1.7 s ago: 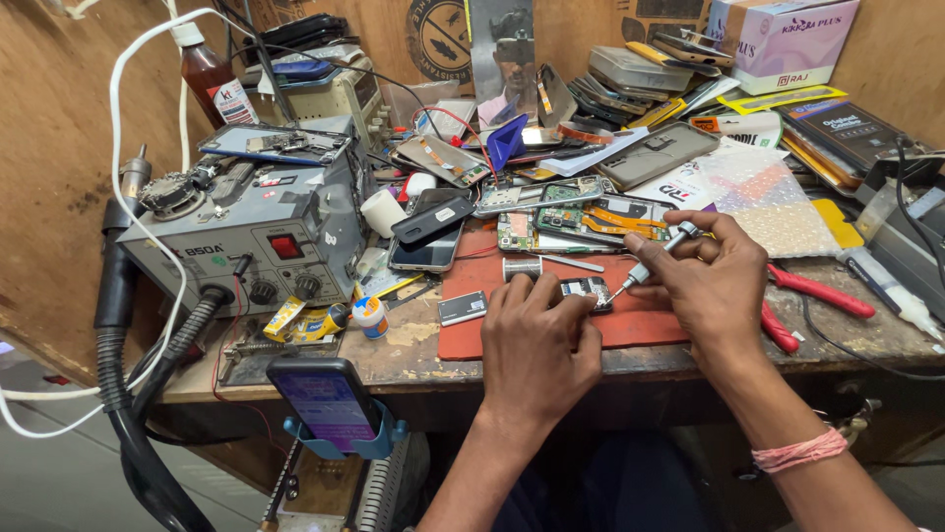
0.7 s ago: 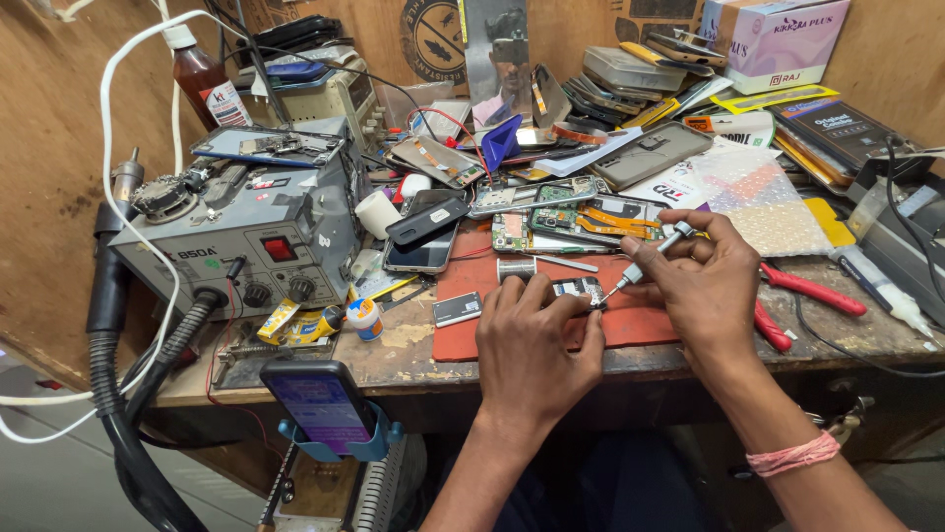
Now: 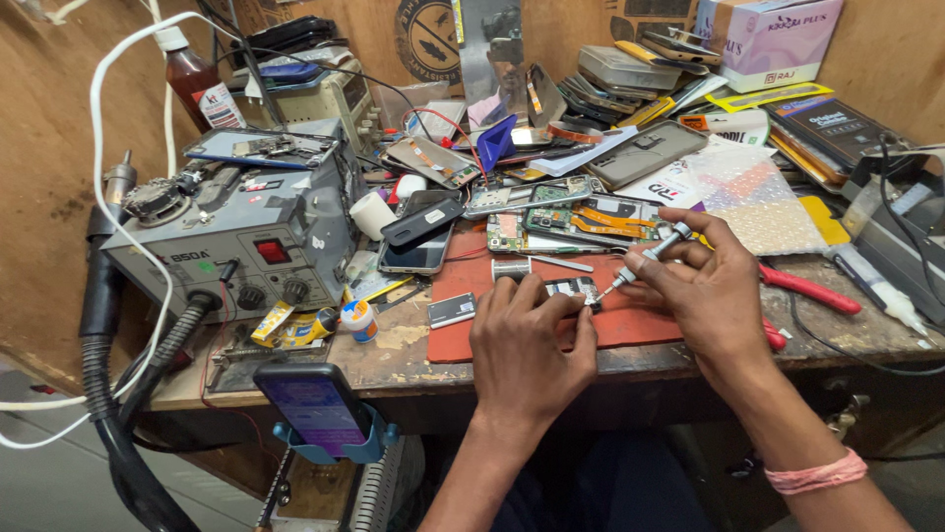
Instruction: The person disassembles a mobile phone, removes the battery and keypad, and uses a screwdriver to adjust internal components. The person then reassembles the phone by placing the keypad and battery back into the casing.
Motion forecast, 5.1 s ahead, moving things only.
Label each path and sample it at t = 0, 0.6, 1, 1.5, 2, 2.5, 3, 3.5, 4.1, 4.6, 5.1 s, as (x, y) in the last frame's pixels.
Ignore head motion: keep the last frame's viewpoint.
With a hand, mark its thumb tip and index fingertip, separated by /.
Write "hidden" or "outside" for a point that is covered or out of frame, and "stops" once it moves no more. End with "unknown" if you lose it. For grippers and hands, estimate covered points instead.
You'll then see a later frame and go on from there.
silver precision screwdriver: (645, 259) (642, 258) (645, 256) (643, 255) (641, 256) (639, 258) (648, 262) (637, 266) (623, 266) (607, 261) (607, 261)
right hand: (637, 259)/(658, 215) (635, 255)/(656, 211) (634, 256)/(660, 213) (633, 257)/(665, 202) (621, 264)/(658, 205) (616, 268)/(655, 206) (628, 267)/(669, 204) (617, 272)/(653, 210) (604, 276)/(631, 210) (589, 276)/(599, 205) (580, 277)/(594, 213)

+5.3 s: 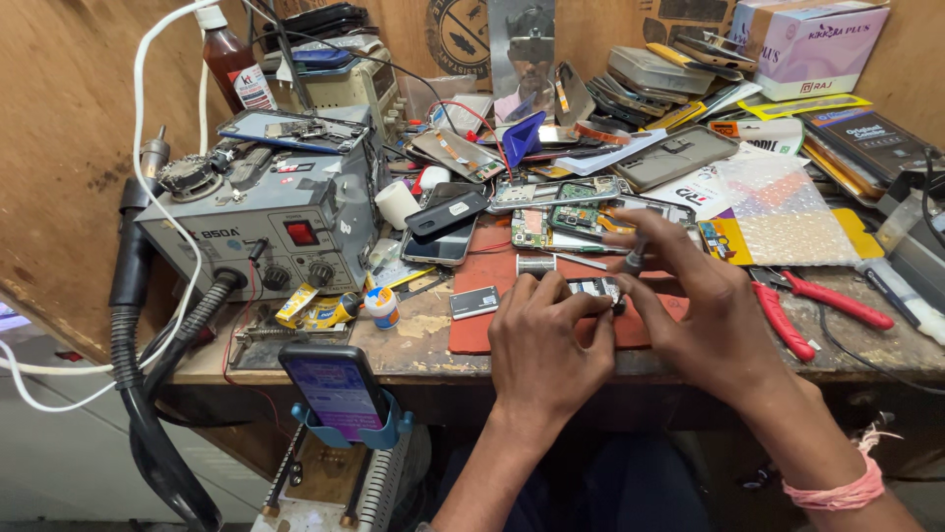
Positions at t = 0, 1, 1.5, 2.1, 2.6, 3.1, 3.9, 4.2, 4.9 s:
silver precision screwdriver: (633, 260) (630, 252) (643, 254) (647, 259) (629, 250) (626, 253) (627, 253) (633, 253) (670, 243)
left hand: (602, 318)/(603, 307) (598, 323)/(603, 310) (601, 325)/(606, 310) (603, 319)/(603, 316) (605, 317)/(601, 314) (601, 320)/(600, 315) (599, 325)/(606, 311) (599, 324)/(604, 314) (492, 284)/(522, 262)
right hand: (614, 280)/(628, 209) (614, 263)/(618, 205) (620, 260)/(628, 198) (621, 267)/(632, 204) (615, 264)/(618, 197) (614, 270)/(613, 204) (612, 264)/(612, 199) (617, 275)/(617, 212) (658, 245)/(700, 171)

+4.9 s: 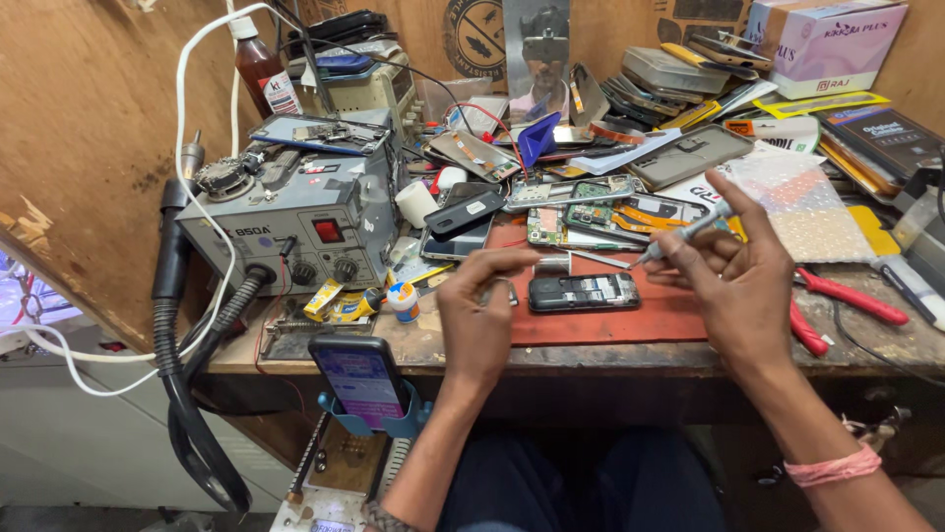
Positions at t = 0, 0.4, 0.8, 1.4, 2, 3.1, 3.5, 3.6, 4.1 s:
silver precision screwdriver: (679, 239) (666, 241) (514, 239) (496, 252) (649, 218) (602, 248) (596, 249) stops
small black phone with open back: (583, 293) (583, 293) (583, 293) (583, 293) (565, 297) (581, 288) stops
left hand: (507, 278)/(536, 256) (536, 321)/(541, 298) (553, 352)/(550, 305) (548, 350)/(541, 310) (543, 302)/(505, 293) (554, 294)/(534, 270) stops
right hand: (668, 242)/(709, 171) (654, 243)/(689, 174) (528, 235)/(530, 184) (499, 248)/(499, 202) (669, 228)/(674, 204) (597, 252)/(623, 187) (592, 253)/(615, 190) stops

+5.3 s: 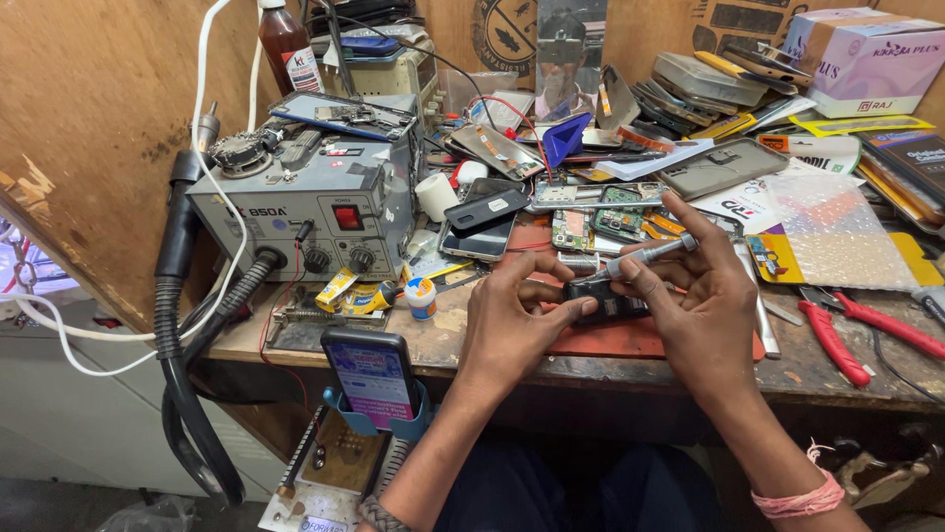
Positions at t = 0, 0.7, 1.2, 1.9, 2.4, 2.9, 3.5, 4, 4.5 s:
silver precision screwdriver: (641, 260) (638, 262) (643, 259) (637, 261) (635, 262) (603, 280) (631, 266) (640, 260) (640, 259)
right hand: (628, 267)/(667, 195) (625, 274)/(666, 198) (637, 265)/(686, 190) (624, 270)/(666, 193) (625, 271)/(667, 194) (603, 291)/(632, 218) (622, 280)/(664, 202) (632, 267)/(672, 194) (634, 269)/(673, 194)

